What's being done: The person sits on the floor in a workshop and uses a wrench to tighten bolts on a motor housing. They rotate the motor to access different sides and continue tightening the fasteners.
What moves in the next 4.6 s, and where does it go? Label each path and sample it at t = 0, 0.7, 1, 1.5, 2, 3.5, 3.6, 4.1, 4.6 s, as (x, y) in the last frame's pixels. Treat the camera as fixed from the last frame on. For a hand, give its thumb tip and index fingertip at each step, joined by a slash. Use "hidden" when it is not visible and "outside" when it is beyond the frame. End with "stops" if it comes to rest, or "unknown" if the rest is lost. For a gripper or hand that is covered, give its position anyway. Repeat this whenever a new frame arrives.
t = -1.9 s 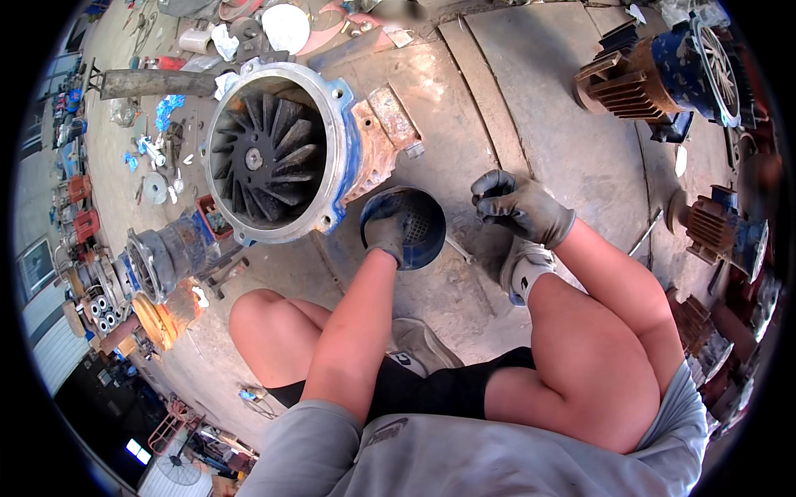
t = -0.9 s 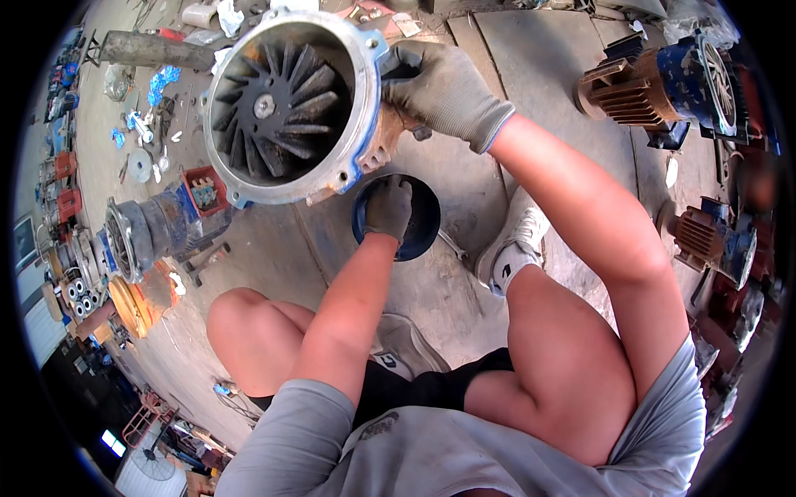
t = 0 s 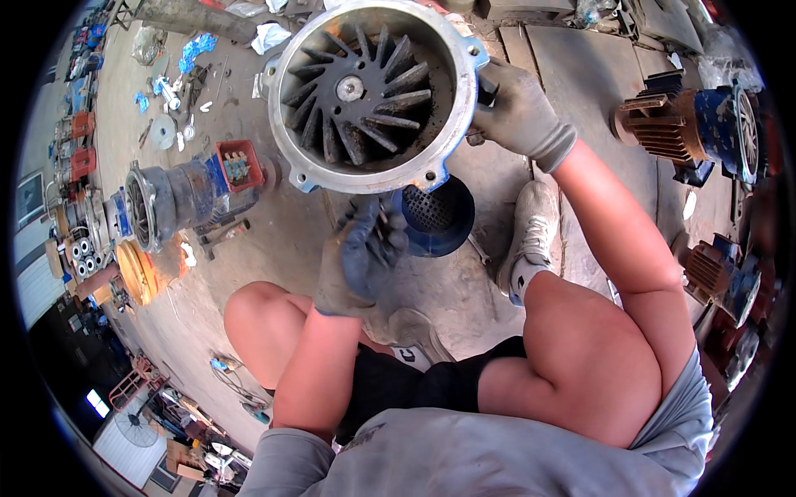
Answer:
small rusty bolt: (383, 220) (399, 220) (406, 220) (418, 220) (415, 220) hidden hidden hidden hidden
left hand: (363, 201)/(375, 192) (357, 181)/(347, 164) (352, 181)/(351, 172) (394, 202)/(415, 210) (390, 209)/(408, 211) (371, 188)/(350, 172) (375, 188)/(355, 171) (375, 187)/(362, 172) (370, 195)/(366, 179)
right hand: (456, 104)/(451, 83) (458, 107)/(450, 86) (458, 104)/(456, 85) (440, 240)/(421, 207) (440, 242)/(433, 220) (450, 104)/(447, 87) (453, 106)/(450, 87) stops

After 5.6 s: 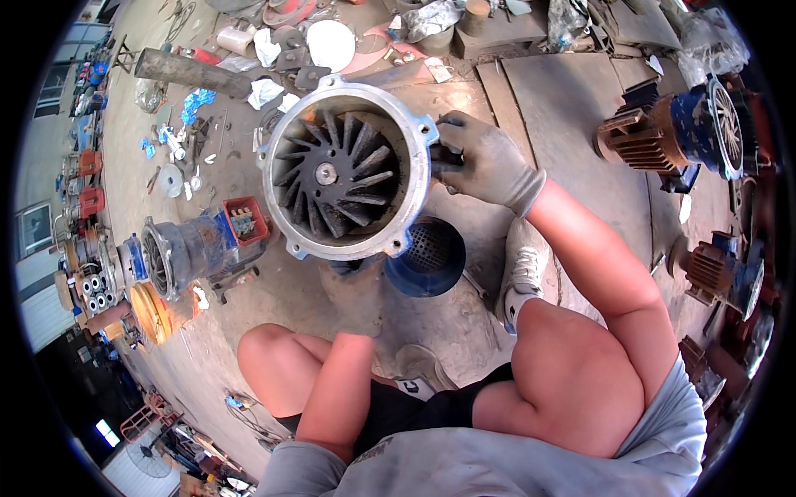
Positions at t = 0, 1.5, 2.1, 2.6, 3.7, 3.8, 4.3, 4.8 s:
left hand: (371, 243)/(347, 231) (372, 240)/(341, 222) (366, 246)/(347, 230) (366, 249)/(348, 231) (362, 245)/(330, 226) (362, 250)/(337, 229) stops
right hand: (435, 168)/(424, 143) (428, 166)/(424, 149) (429, 164)/(427, 148) (429, 168)/(426, 149) (427, 163)/(422, 149) (428, 163)/(427, 149) (423, 157)/(430, 143) (431, 160)/(425, 146)

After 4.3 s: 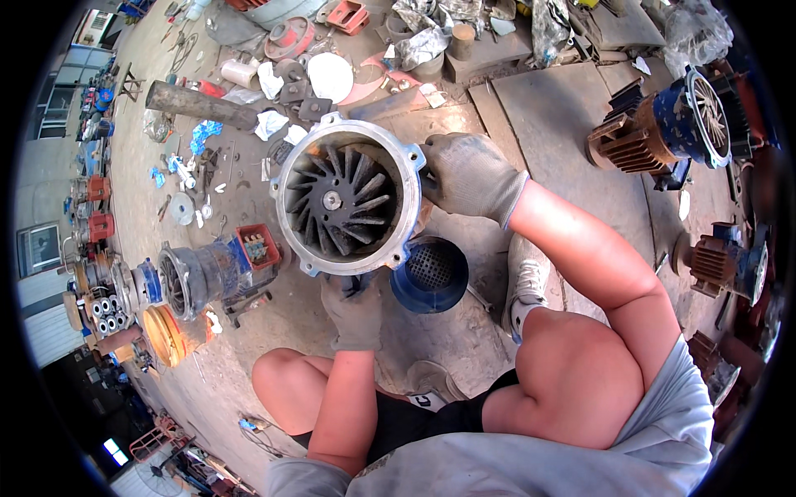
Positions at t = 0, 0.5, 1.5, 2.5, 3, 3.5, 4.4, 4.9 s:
left hand: (371, 269)/(351, 253) (368, 266)/(348, 252) (379, 266)/(348, 252) (382, 256)/(362, 243) (381, 256)/(364, 245) (382, 258)/(364, 246) (383, 260)/(368, 243) (383, 262)/(370, 248)

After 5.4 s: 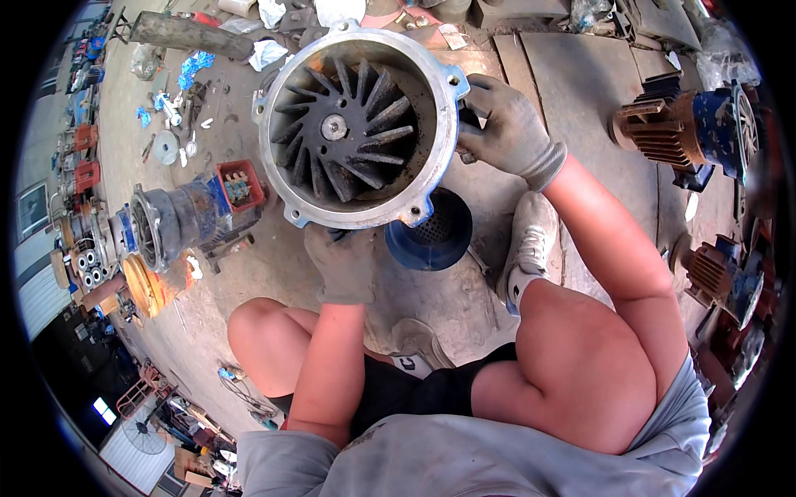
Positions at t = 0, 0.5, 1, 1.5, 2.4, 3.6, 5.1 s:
motor with open impeller housing: (361, 130) (361, 130) (361, 130) (361, 130) (361, 130) (389, 125) (363, 130)
left hand: (368, 214)/(334, 196) (367, 221)/(354, 197) (370, 210)/(349, 197) (387, 188)/(372, 186) (381, 182)/(367, 176) (393, 196)/(360, 179) (366, 201)/(357, 169)
right hand: (446, 129)/(443, 104) (452, 133)/(447, 97) (462, 144)/(455, 108) (678, 180)/(683, 143) (485, 214)/(486, 166) (462, 139)/(450, 118) (480, 191)/(471, 165)

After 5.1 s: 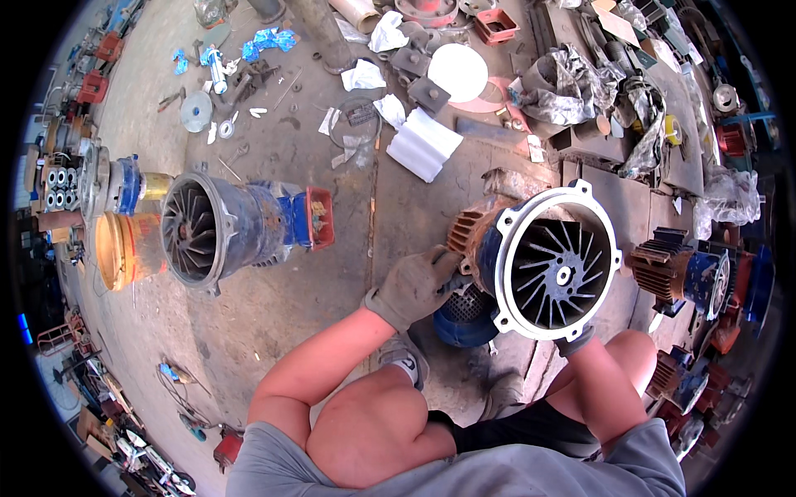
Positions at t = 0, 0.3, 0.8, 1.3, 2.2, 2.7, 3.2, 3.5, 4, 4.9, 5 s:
left hand: (454, 285)/(459, 255) (419, 269)/(418, 251) (453, 270)/(446, 249) (469, 260)/(463, 239) (460, 267)/(457, 238) (461, 270)/(454, 248) (457, 269)/(450, 249) (457, 268)/(450, 246) (458, 267)/(449, 242) (463, 272)/(452, 242) (456, 266)/(451, 233)
right hand: (532, 295)/(531, 273) (537, 305)/(534, 284) (542, 319)/(547, 303) (537, 322)/(539, 301) (546, 319)/(550, 299) (525, 301)/(547, 267) (540, 292)/(550, 264) (522, 301)/(546, 268) stops

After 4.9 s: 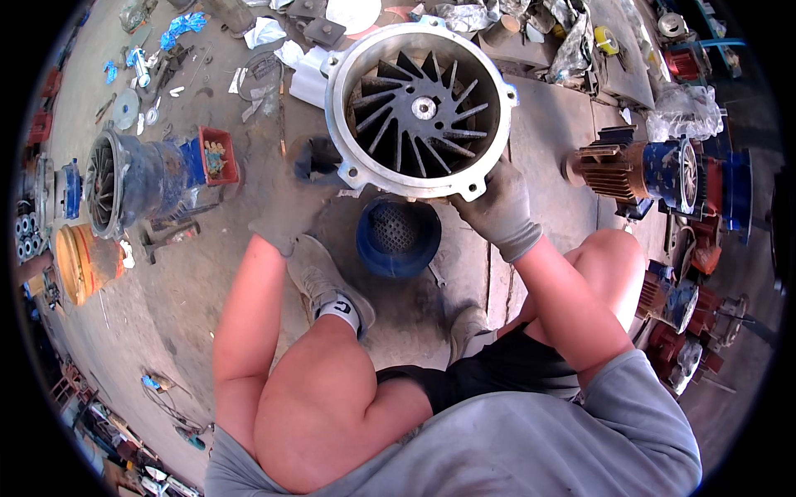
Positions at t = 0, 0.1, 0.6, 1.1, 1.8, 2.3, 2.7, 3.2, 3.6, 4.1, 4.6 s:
left hand: (355, 174)/(339, 146) (349, 172)/(337, 138) (357, 171)/(344, 152) (358, 170)/(346, 156) (357, 174)/(345, 156) (352, 176)/(340, 155) (354, 174)/(340, 151) (349, 172)/(336, 150) (345, 174)/(336, 152) (346, 172)/(333, 138) (316, 150)/(291, 111)
right hand: (435, 193)/(454, 151) (433, 195)/(454, 151) (455, 178)/(459, 147) (455, 182)/(459, 149) (437, 192)/(449, 152) (439, 194)/(451, 150) (436, 193)/(450, 156) (438, 191)/(452, 157) (442, 189)/(452, 161) (446, 187)/(453, 161) (462, 146)/(475, 124)

